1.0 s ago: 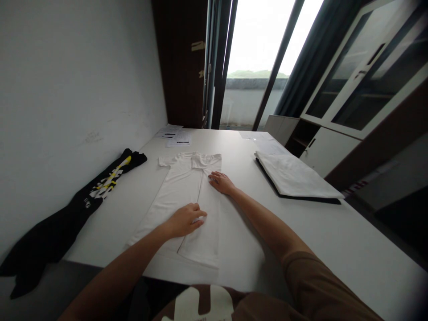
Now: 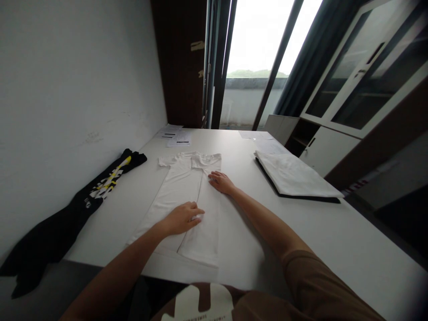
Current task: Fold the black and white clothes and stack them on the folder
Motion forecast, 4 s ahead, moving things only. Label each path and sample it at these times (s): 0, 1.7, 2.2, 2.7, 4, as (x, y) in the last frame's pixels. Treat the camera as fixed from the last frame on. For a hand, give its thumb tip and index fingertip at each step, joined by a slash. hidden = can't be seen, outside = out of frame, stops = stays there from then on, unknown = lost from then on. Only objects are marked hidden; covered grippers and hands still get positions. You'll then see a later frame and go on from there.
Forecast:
white T-shirt: (187, 202) (186, 200) (191, 196) (200, 199) (204, 193)
left hand: (199, 221)/(205, 215) (164, 227)/(162, 230) (177, 220)/(175, 222) (203, 240)/(213, 227) (211, 224)/(217, 209)
right hand: (211, 182)/(208, 176) (171, 151)/(172, 154) (185, 143)/(188, 142) (212, 153)/(213, 153) (199, 158)/(200, 156)

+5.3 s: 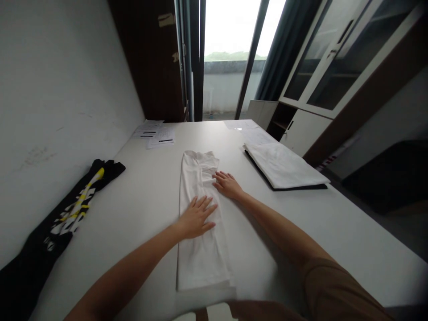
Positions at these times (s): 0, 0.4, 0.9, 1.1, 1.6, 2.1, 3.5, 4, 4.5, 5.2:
left hand: (215, 225)/(218, 206) (216, 236)/(222, 216) (216, 231)/(221, 216) (216, 231)/(221, 216) (222, 258)/(226, 220) (225, 253)/(229, 226) unknown
right hand: (214, 182)/(212, 175) (216, 179)/(213, 175) (217, 183)/(212, 181) (217, 184)/(213, 184) (215, 184)/(211, 175) (215, 185)/(212, 178) stops

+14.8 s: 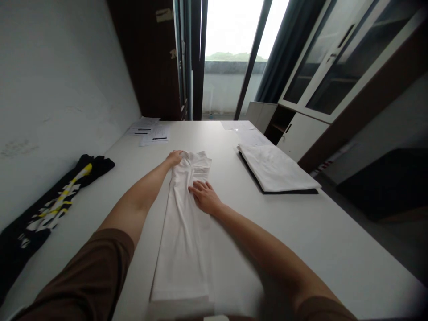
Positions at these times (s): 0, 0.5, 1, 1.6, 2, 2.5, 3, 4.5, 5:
white T-shirt: (189, 212) (189, 214) (189, 212) (189, 209) (189, 209) (191, 209) (193, 217) (192, 222) (191, 224)
right hand: (194, 195)/(188, 189) (194, 196)/(187, 189) (195, 196)/(187, 189) (200, 176)/(198, 175) (186, 164)/(188, 159) (193, 164)/(198, 158) (189, 165)/(188, 160) (198, 188)/(195, 178) (196, 186)/(193, 175)

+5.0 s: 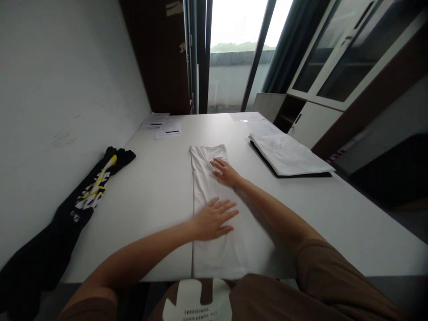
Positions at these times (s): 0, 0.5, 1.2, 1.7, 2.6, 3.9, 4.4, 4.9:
white T-shirt: (215, 201) (215, 200) (215, 200) (216, 201) (216, 200) (216, 200) (216, 200) (211, 189)
left hand: (233, 229)/(238, 211) (209, 193)/(204, 179) (191, 186)/(191, 188) (198, 188)/(195, 190) (219, 217)/(213, 216) (219, 206)/(223, 196) (218, 179)/(212, 167) (211, 165)/(206, 157)
right hand: (214, 172)/(210, 162) (214, 174)/(210, 167) (215, 174)/(211, 167) (215, 174)/(211, 167) (215, 173)/(211, 167) (225, 183)/(219, 181) (240, 209)/(227, 194) (223, 225)/(207, 219)

